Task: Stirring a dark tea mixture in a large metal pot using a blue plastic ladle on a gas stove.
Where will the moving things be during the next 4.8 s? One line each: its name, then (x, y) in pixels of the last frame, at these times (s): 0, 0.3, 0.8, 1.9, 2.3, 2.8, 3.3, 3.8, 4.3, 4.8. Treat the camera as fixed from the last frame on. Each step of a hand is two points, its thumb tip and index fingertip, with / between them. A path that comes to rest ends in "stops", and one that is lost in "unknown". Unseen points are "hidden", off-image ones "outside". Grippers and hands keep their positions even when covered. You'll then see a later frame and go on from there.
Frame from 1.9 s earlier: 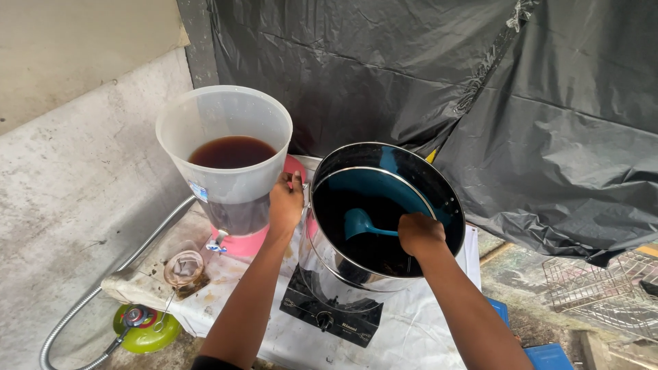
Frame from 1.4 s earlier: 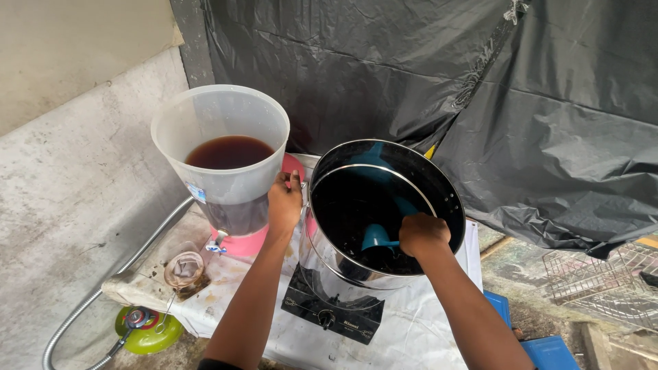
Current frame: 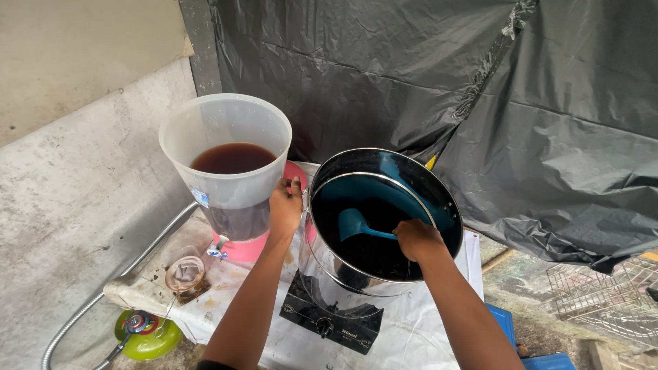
blue plastic ladle: (363, 228) (382, 235) (378, 249) (362, 227) (385, 239) (375, 251) (348, 247) (360, 225) (385, 245) (378, 255)
right hand: (408, 242)/(401, 239) (416, 243)/(413, 247) (415, 239)/(413, 247) (406, 240)/(397, 234) (416, 245)/(412, 245) (413, 242)/(411, 250) (390, 247)/(386, 243) (403, 238)/(399, 235) (418, 244)/(416, 248) (423, 239)/(422, 246)

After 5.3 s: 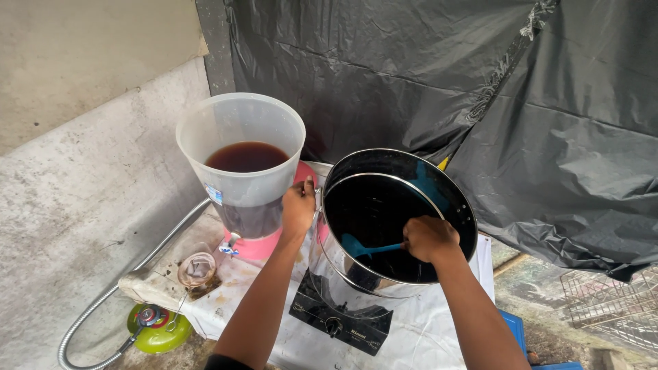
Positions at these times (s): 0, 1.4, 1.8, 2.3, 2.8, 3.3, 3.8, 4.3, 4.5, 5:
blue plastic ladle: (364, 250) (400, 248) (400, 256) (381, 253) (366, 232) (374, 220) (385, 224) (390, 235) (396, 243) (394, 258)
right hand: (406, 247)/(409, 244) (431, 252)/(427, 254) (435, 247)/(430, 249) (423, 236)/(421, 246) (415, 234)/(417, 244) (423, 231)/(421, 241) (429, 235)/(429, 247) (428, 245)/(424, 252) stops

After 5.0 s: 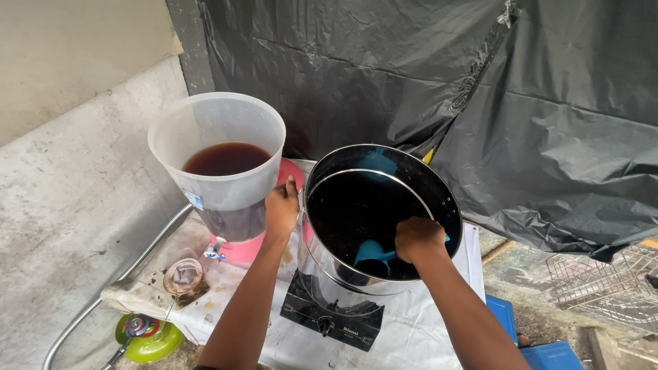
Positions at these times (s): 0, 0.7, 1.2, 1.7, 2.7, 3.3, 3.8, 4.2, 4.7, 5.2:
blue plastic ladle: (380, 255) (349, 244) (371, 236) (386, 252) (355, 236) (390, 251) (380, 263) (357, 255) (353, 243) (370, 233)
right hand: (415, 240)/(412, 251) (401, 245)/(387, 238) (414, 245)/(407, 247) (417, 244)/(413, 248) (396, 237)/(399, 241) (415, 241)/(413, 246) (402, 241)/(401, 247) (398, 244)/(392, 247) (405, 243)/(397, 242) (414, 244)/(409, 248)

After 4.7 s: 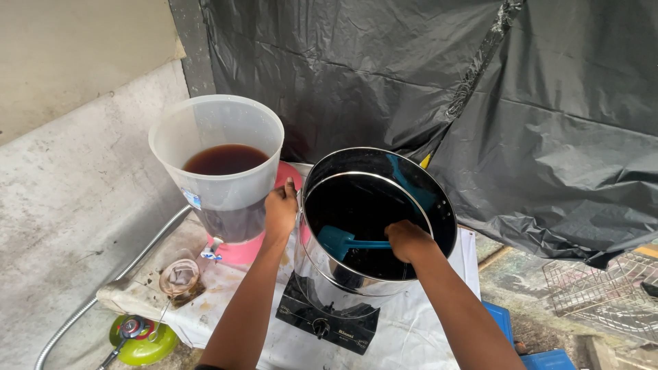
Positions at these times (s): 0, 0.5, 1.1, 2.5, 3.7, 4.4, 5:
blue plastic ladle: (349, 244) (366, 234) (384, 250) (371, 236) (365, 243) (367, 240) (378, 249)
right hand: (400, 244)/(392, 243) (408, 245)/(404, 249) (414, 245)/(415, 252) (408, 240)/(408, 245) stops

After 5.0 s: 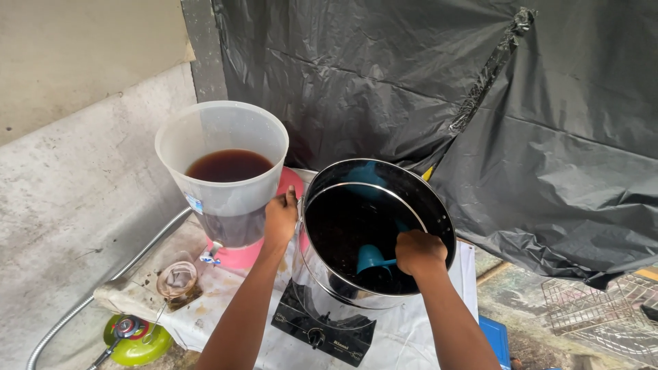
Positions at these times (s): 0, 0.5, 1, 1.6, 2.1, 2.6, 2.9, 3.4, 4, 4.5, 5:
blue plastic ladle: (378, 261) (385, 260) (374, 266) (378, 250) (372, 277) (347, 252) (361, 250) (376, 268) (361, 273) (347, 252) (365, 253)
right hand: (413, 254)/(412, 260) (424, 255)/(422, 260) (409, 249)/(405, 255) (417, 245)/(417, 248) (409, 263)/(410, 265) (385, 247)/(386, 245) (398, 247)/(402, 246) (407, 258)/(413, 252) (380, 264)/(381, 258) (387, 248)/(387, 250) (404, 248)/(405, 250)

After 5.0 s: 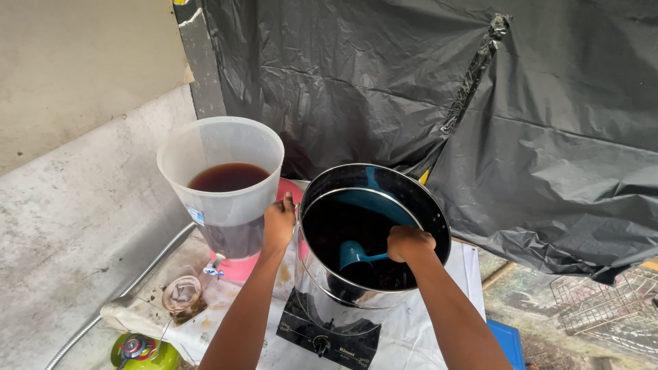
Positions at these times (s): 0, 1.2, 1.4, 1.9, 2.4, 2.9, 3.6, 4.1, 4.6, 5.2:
blue plastic ladle: (363, 257) (334, 253) (336, 250) (359, 255) (364, 280) (345, 252) (365, 229) (363, 244) (364, 249) (368, 229)
right hand: (400, 250)/(402, 251) (370, 256)/(369, 249) (372, 255)/(371, 249) (390, 258)/(394, 254) (394, 267)/(398, 272) (387, 255)/(388, 249) (407, 242)/(407, 237) (397, 250)/(401, 248) (398, 253)/(404, 253) (415, 249)/(413, 241)

